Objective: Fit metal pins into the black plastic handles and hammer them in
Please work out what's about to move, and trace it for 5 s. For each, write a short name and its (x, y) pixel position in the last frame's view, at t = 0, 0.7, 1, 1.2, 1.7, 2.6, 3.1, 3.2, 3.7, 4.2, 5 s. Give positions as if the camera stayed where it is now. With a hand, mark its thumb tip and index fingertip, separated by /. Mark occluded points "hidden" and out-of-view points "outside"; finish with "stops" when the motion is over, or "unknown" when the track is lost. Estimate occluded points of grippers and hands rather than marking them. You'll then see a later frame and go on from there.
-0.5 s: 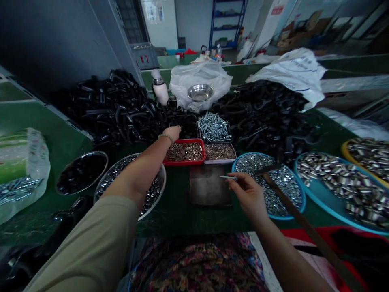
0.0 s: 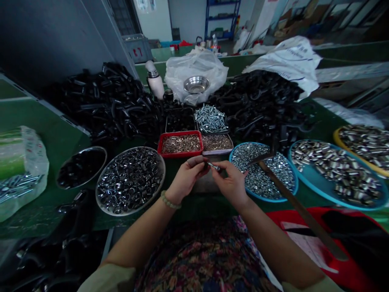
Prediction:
silver bolt: (212, 165) (210, 183) (207, 179) (205, 185) (170, 184) (199, 187) (220, 190) (227, 192) hidden hidden (234, 186)
small black knob: (205, 165) (204, 178) (200, 183) (201, 189) (170, 177) (173, 181) (207, 191) (215, 193) (268, 208) (288, 202) (244, 192)
left hand: (207, 164)/(207, 160) (211, 190)/(205, 171) (202, 186)/(201, 179) (200, 190)/(199, 185) (158, 162)/(160, 161) (168, 168)/(165, 163) (210, 182)/(206, 173) (222, 186)/(217, 175) (259, 198)/(256, 179) (257, 179)/(259, 181) (230, 185)/(230, 182)
right hand: (213, 169)/(212, 165) (209, 185)/(205, 180) (207, 184)/(207, 174) (207, 179)/(208, 184) (190, 187)/(187, 180) (174, 193)/(170, 189) (226, 205)/(218, 198) (233, 209)/(223, 200) (263, 209)/(258, 195) (283, 205)/(280, 196) (244, 191)/(236, 185)

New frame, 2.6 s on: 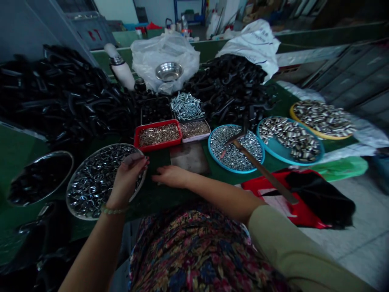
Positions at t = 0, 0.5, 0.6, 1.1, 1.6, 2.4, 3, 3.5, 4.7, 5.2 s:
silver bolt: (179, 172) (198, 171) (205, 171) hidden hidden (209, 163) (197, 161) (195, 153) hidden hidden
small black knob: (155, 173) (188, 175) (196, 175) (240, 178) (254, 169) (217, 166) (203, 164) (201, 158) (201, 176) (206, 184)
black plastic lever handle: hidden hidden hidden hidden hidden hidden hidden hidden (190, 168) (193, 176)
left hand: (146, 160)/(142, 156) (189, 166)/(186, 158) (201, 167)/(196, 159) (234, 171)/(231, 156) (232, 156)/(233, 158) (205, 164)/(206, 161) (189, 156)/(198, 142) (82, 125)/(74, 133) (198, 176)/(194, 160) (201, 186)/(197, 165)
right hand: (157, 184)/(154, 181) (205, 183)/(197, 178) (211, 185)/(202, 179) (238, 180)/(233, 169) (252, 172)/(249, 166) (218, 167)/(212, 163) (205, 164)/(203, 160) (206, 159)/(204, 155) (210, 185)/(199, 183) (207, 186)/(203, 180)

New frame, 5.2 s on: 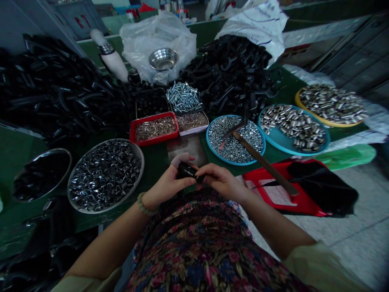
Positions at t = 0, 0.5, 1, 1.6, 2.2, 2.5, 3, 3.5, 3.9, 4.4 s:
wooden-handled hammer: (256, 155) (256, 155) (256, 155) (256, 155) (256, 155) (256, 155) (206, 141) (223, 133) (251, 145) (251, 145)
small black knob: (200, 178) (197, 170) hidden hidden hidden hidden hidden hidden hidden hidden
black plastic lever handle: (187, 170) (184, 165) (186, 153) (185, 155) (185, 156) (186, 154) (185, 154) (186, 156) (182, 147) (183, 148)
left hand: (195, 180)/(191, 159) (194, 173)/(187, 153) (187, 163)/(190, 147) (187, 164)/(183, 148) (187, 163)/(184, 148) (187, 163)/(184, 148) (188, 163)/(182, 147) (187, 160)/(191, 150) (177, 135)/(179, 129) (192, 144)/(183, 137)
right hand: (201, 179)/(197, 174) (195, 171)/(196, 162) (160, 126)/(162, 125) (176, 133)/(176, 135) (189, 148)/(190, 148) (201, 146)/(201, 139) (210, 149)/(206, 143) (222, 142)/(223, 134) (288, 129)/(285, 128) (250, 125)/(251, 120)

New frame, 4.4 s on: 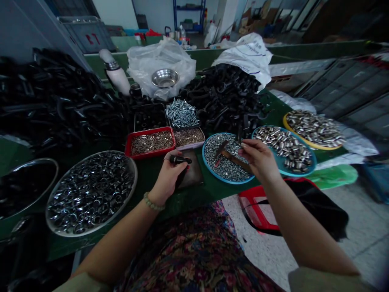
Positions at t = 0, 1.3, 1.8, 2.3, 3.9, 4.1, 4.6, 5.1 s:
black plastic lever handle: (180, 165) (191, 169) (183, 167) (187, 183) (163, 188) (178, 192) (175, 177) (174, 179)
shiny metal sleeve: (242, 146) (188, 151) (177, 153) (179, 159) (162, 164) (182, 169) stops
black plastic hooked handle: hidden hidden (256, 125) (261, 143) (279, 288) (227, 214) (207, 199) (193, 201)
left hand: (188, 162)/(180, 154) (189, 156)/(188, 155) (186, 158)/(183, 156) (187, 164)/(187, 163) (167, 168)/(167, 168) (183, 175)/(183, 172) stops
right hand: (244, 146)/(245, 142) (209, 140)/(205, 138) (258, 130)/(252, 131) (262, 137)/(259, 133) (255, 249)/(262, 262) (227, 187)/(223, 197) (184, 166)/(190, 179) (182, 169)/(185, 182)

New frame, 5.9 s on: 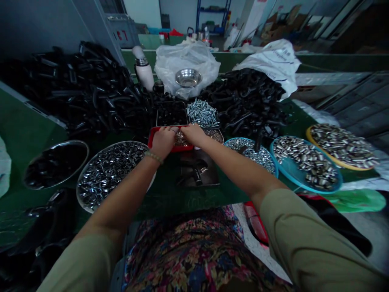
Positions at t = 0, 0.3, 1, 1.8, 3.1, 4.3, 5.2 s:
wooden-handled hammer: (258, 149) (258, 149) (258, 149) (235, 165) (203, 165) (264, 170) (264, 170)
thin white string: hidden hidden hidden hidden hidden (321, 133) (300, 164)
left hand: (177, 140)/(179, 138) (176, 136)/(178, 134) (192, 165)/(192, 153) (191, 178)/(195, 168) (191, 177)/(188, 155) (193, 171)/(190, 168) (192, 171)/(189, 167)
right hand: (183, 134)/(182, 134) (197, 142)/(193, 142) (208, 169)/(208, 170) (232, 168)/(227, 161) (207, 167)/(203, 163) (329, 120)/(316, 126) unknown

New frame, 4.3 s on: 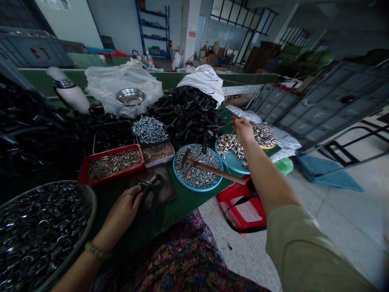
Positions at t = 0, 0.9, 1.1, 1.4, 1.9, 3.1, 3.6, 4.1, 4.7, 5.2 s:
thin white string: (236, 130) (233, 155) (233, 160) (232, 168) hidden hidden hidden hidden hidden hidden
left hand: (142, 193)/(142, 189) (141, 193)/(141, 188) (141, 193)/(140, 188) (141, 193)/(140, 189) (141, 192)/(141, 187) (141, 193)/(140, 189) (143, 200)/(141, 190) (139, 198)/(140, 190) (153, 147)/(154, 150) (141, 177)/(142, 175)

